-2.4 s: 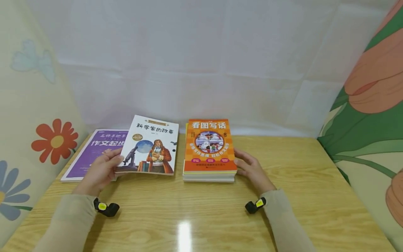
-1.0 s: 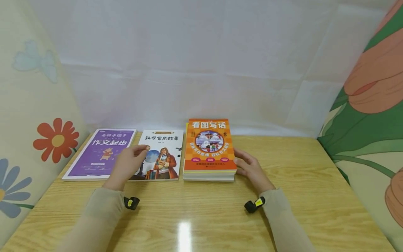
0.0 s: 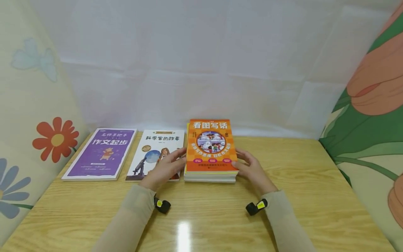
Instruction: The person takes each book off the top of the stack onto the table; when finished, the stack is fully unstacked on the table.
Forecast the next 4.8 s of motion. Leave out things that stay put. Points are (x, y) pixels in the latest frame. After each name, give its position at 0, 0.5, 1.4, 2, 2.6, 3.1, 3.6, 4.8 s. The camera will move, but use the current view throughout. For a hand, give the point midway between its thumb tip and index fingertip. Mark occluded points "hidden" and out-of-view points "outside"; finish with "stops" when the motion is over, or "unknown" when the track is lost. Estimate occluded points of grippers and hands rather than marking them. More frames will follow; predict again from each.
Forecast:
orange book: (212, 145) (216, 147) (251, 139) (259, 157) (255, 159) (249, 153) stops
right hand: (220, 154) (224, 157) (262, 155) (270, 168) (264, 170) (258, 160) (225, 154) (223, 156)

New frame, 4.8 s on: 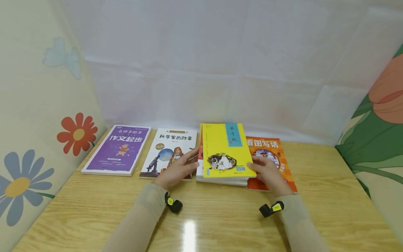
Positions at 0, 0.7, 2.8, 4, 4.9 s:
yellow book with three-character title: (226, 150) (251, 154) (311, 167) stops
red book with white band: (200, 158) (200, 158) (200, 158) (219, 151) (215, 152)
right hand: (234, 158) (260, 158) (323, 167) (234, 158) (231, 160)

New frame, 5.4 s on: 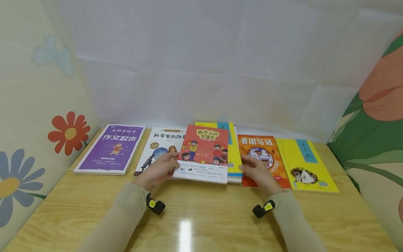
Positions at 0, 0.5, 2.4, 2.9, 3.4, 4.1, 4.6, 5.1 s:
red book with white band: (203, 153) (205, 154) hidden hidden (75, 219) stops
yellow book with four-character title: (233, 147) (233, 147) (233, 147) (233, 147) (233, 147) (233, 147) (219, 150) (213, 150)

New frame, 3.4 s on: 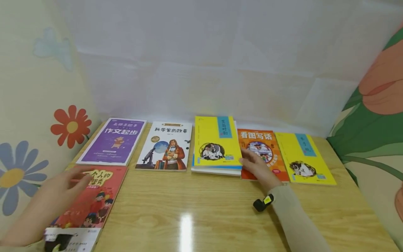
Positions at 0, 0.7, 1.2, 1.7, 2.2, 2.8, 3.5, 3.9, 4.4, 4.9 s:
yellow book with four-character title: (217, 141) (217, 141) (217, 141) (211, 142) (201, 146) (176, 160) (146, 211) (145, 217) (145, 214) (157, 219)
left hand: (85, 172) (181, 146) (185, 145) (178, 144) (166, 144) (137, 162) (102, 210) (102, 220) (106, 214) (117, 189)

